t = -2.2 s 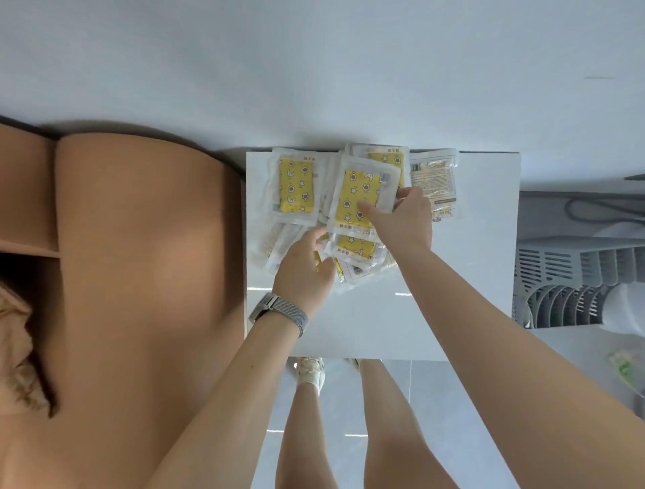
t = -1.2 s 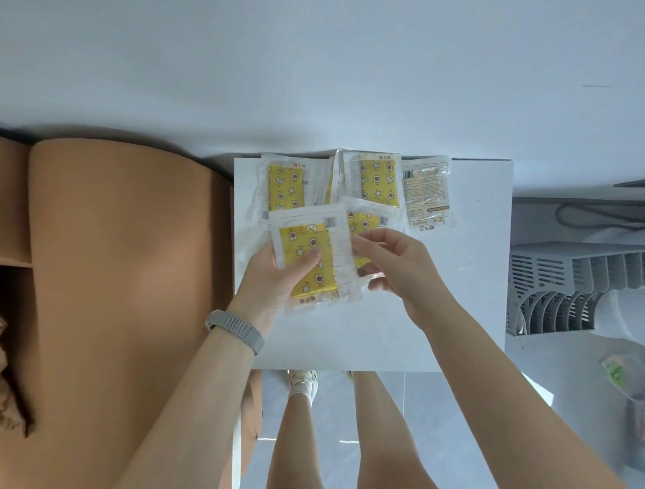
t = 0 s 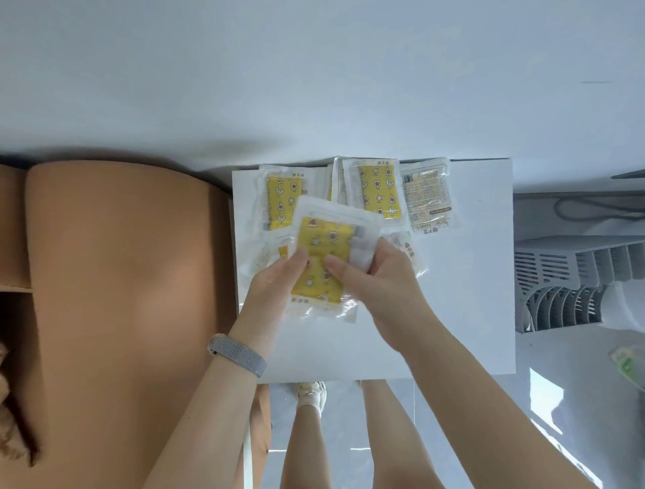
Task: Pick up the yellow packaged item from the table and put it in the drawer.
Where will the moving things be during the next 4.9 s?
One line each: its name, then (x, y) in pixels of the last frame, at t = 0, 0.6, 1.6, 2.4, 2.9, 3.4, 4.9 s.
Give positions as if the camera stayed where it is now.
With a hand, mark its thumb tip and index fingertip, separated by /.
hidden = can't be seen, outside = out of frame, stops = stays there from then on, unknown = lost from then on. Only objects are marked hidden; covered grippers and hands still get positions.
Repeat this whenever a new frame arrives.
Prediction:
stack of yellow packets: (321, 262) (264, 249) (308, 256) (266, 286) (259, 294) (290, 308) hidden
small bunch of yellow packets: hidden (377, 266) hidden (384, 272) (402, 288) (351, 315) hidden
left hand: (316, 247)/(326, 254) (266, 243)/(273, 231) (304, 247)/(326, 239) (260, 279)/(278, 269) (251, 284)/(267, 278) (280, 299)/(307, 279) unknown
right hand: (325, 264)/(330, 249) (355, 184)/(400, 171) (371, 251)/(367, 243) (370, 267)/(437, 252) (402, 288)/(422, 283) (347, 296)/(351, 284) unknown

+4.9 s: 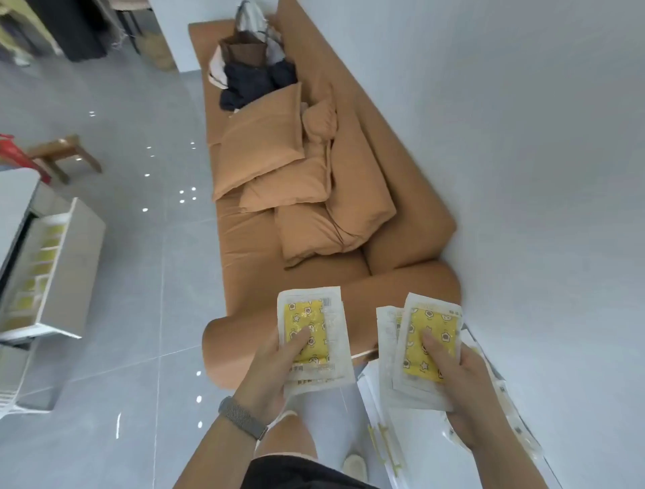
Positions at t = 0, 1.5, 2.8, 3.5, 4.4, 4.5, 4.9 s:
stack of yellow packets: (312, 338) outside (2, 235) (26, 258) (39, 254) stops
small bunch of yellow packets: (423, 348) outside (27, 203) (34, 246) hidden hidden hidden
left hand: (310, 332)/(318, 324) outside (3, 232)/outside (31, 255)/(19, 259) (24, 245)/(33, 260) (26, 251)/(35, 260) (30, 251)/(30, 257)
right hand: (421, 335)/(409, 331) outside (18, 203)/(22, 206) (24, 244)/(30, 250) (28, 252)/(30, 257) (22, 247)/(30, 258) (36, 250)/(27, 254)

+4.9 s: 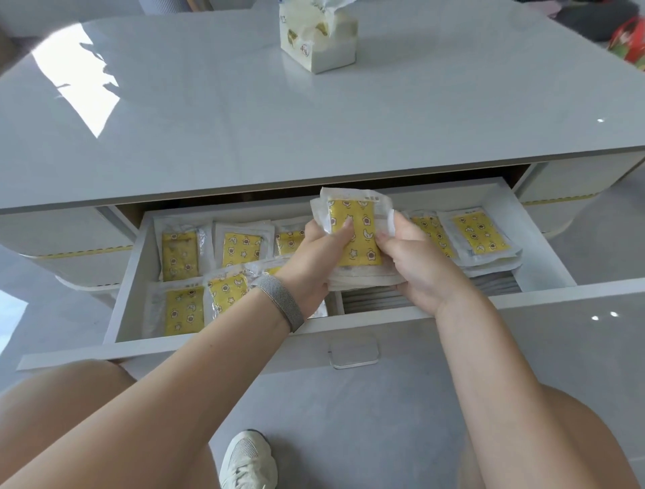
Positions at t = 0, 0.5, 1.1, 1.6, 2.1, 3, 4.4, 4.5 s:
stack of yellow packets: (354, 236) (353, 236) (359, 244) (376, 244) (371, 283) (352, 289) (357, 291) (357, 294)
left hand: (355, 223)/(347, 224) (341, 208)/(333, 208) (346, 225)/(342, 218) (309, 226)/(294, 247) (303, 234)/(295, 247) (286, 225)/(289, 235) (291, 241)/(290, 248) (292, 248)/(292, 253)
right hand: (370, 231)/(355, 214) (354, 233)/(356, 205) (354, 223)/(357, 223) (366, 225)/(373, 230) (357, 272)/(384, 268) (356, 294)/(383, 284) (362, 272)/(370, 261) (364, 257)/(374, 247)

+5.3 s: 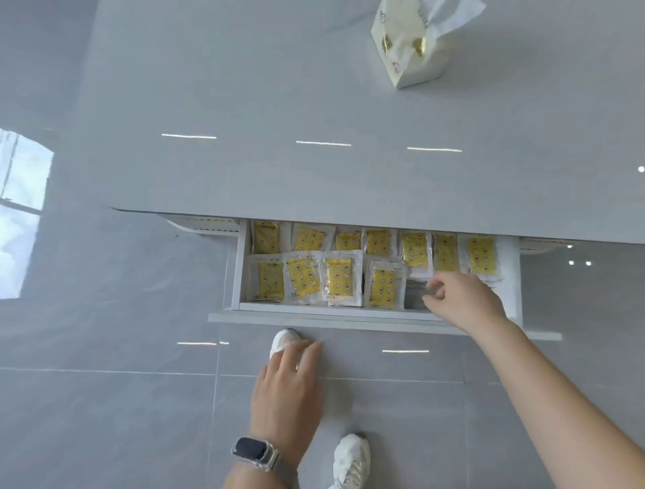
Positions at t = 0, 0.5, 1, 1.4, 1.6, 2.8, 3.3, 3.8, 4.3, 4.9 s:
left hand: (308, 415)/(320, 367) (92, 356)/(167, 284) unknown
right hand: (429, 294)/(426, 288) (459, 376)/(440, 317) unknown

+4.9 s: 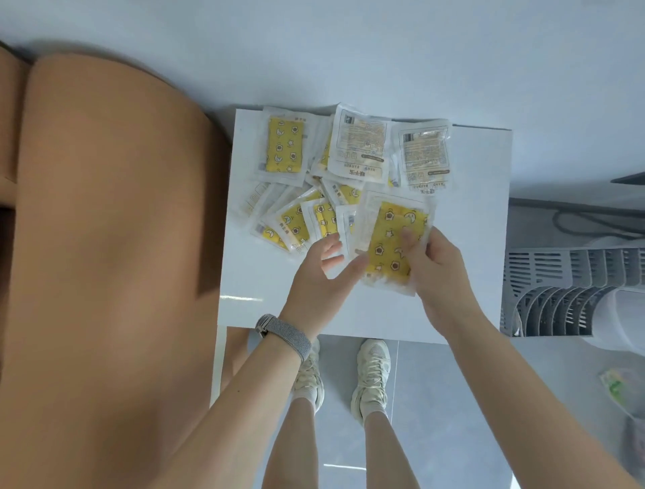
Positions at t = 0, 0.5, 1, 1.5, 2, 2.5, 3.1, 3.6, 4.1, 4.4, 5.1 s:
stack of yellow packets: (393, 242) (307, 279) (318, 289) (327, 288) (265, 264) (259, 257) (256, 257) (248, 265) (247, 305) hidden hidden
small bunch of yellow packets: (360, 147) (360, 147) (360, 147) (360, 147) (360, 147) (333, 160) (329, 172) (315, 165) (456, 271) hidden hidden
left hand: (364, 253)/(344, 232) (314, 279)/(312, 262) (322, 289)/(324, 280) (330, 282)/(330, 277) (264, 257)/(266, 246) (255, 250)/(256, 237) (251, 247)/(251, 233) (244, 256)/(248, 244) (264, 315)/(257, 277) unknown
right hand: (400, 229)/(390, 233) (381, 237)/(417, 221) (371, 249)/(399, 235) (347, 286)/(333, 261) (313, 138)/(376, 112) (347, 186)/(334, 149) (313, 169)/(340, 180) (306, 176)/(321, 173) (464, 242)/(444, 216) unknown

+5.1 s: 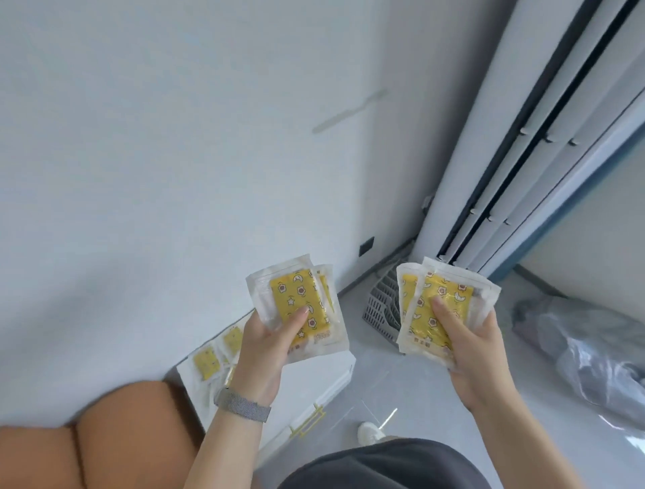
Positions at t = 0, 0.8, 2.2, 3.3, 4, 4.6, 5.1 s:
stack of yellow packets: (299, 308) outside hidden hidden hidden hidden hidden
small bunch of yellow packets: (442, 313) outside hidden hidden hidden hidden hidden
left hand: (304, 309)/(303, 293) outside unknown
right hand: (436, 297)/(446, 281) outside unknown

